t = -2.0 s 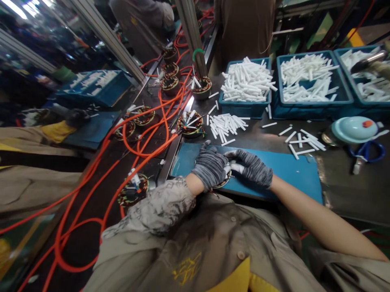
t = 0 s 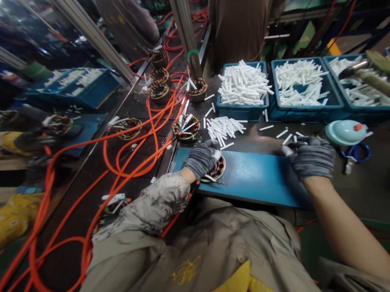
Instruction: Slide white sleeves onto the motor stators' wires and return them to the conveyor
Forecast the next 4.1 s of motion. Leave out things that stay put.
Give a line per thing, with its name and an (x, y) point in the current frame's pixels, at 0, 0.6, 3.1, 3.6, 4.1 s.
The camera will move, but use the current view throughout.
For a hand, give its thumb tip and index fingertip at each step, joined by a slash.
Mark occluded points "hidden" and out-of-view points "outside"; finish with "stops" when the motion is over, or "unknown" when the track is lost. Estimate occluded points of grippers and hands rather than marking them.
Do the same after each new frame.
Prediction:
motor stator with orange cable: (213, 166) (201, 163) outside outside outside
motor stator with orange cable: (115, 211) (115, 211) (115, 211) (132, 219) (143, 224)
white sleeve: (288, 150) (230, 173) hidden hidden hidden
left hand: (219, 152)/(219, 155) (201, 179)/(199, 161) outside unknown
right hand: (280, 148)/(284, 149) (229, 174)/(223, 172) (229, 174)/(225, 171) stops

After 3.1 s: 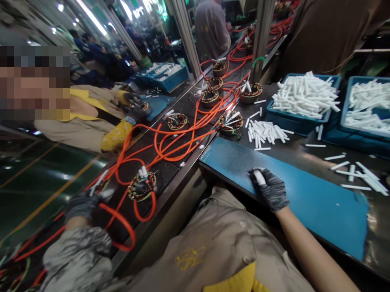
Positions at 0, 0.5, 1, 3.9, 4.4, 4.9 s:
motor stator with orange cable: (141, 187) (161, 181) (181, 174) (252, 161) (249, 166) (250, 166)

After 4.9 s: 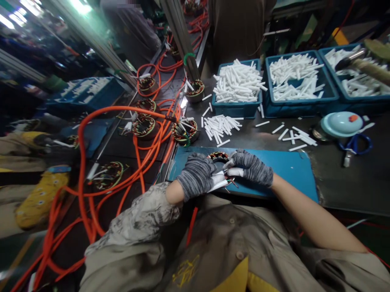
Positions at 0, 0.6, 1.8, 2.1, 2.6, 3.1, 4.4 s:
motor stator with orange cable: (219, 166) (224, 171) (225, 170) (231, 168) (227, 166) (224, 163) (227, 163)
left hand: (224, 177)/(210, 175) (232, 165)/(230, 148) (228, 171)/(233, 159) (239, 170)/(237, 160) (236, 149)/(233, 142) (216, 181)/(225, 166) (225, 177)/(230, 170)
right hand: (227, 172)/(224, 171) (250, 173)/(242, 165) (231, 170)/(228, 166) (242, 162)/(238, 156) (250, 156)/(244, 150) (228, 181)/(225, 181) (255, 178)/(254, 178)

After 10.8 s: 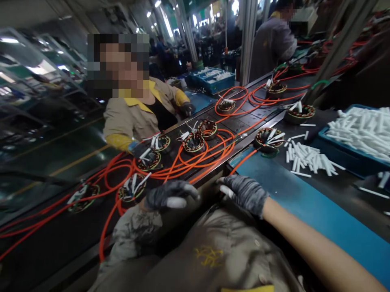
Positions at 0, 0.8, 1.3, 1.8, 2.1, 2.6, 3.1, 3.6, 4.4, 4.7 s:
motor stator with orange cable: (193, 144) (192, 140) (208, 124) (232, 150) (275, 172) (273, 174) (285, 185) (292, 191) (289, 189) (287, 189)
left hand: (188, 198)/(199, 190) (200, 150)/(194, 143) (217, 130)/(213, 125) (232, 169)/(231, 156) (279, 192)/(285, 184) unknown
right hand: (221, 185)/(218, 181) (244, 199)/(240, 198) (243, 198)/(240, 197) (276, 198)/(267, 191) (284, 201)/(284, 186) (254, 184)/(258, 172) (285, 190)/(277, 182) (317, 205)/(301, 191) (284, 194)/(275, 192) (286, 194)/(279, 194)

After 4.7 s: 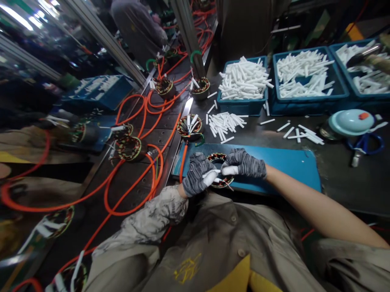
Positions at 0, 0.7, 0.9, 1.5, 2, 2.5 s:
motor stator with orange cable: (218, 170) (221, 172) (221, 171) (221, 172) (221, 175) (225, 175)
left hand: (216, 172)/(216, 174) (230, 178)/(233, 157) (225, 164)/(229, 152) (221, 175)/(228, 163) (219, 180)/(231, 171) (235, 172)/(236, 168)
right hand: (223, 172)/(222, 172) (244, 175)/(238, 167) (234, 185)/(222, 175) (227, 178)/(221, 178) (222, 179)/(224, 180) (253, 163)/(251, 158)

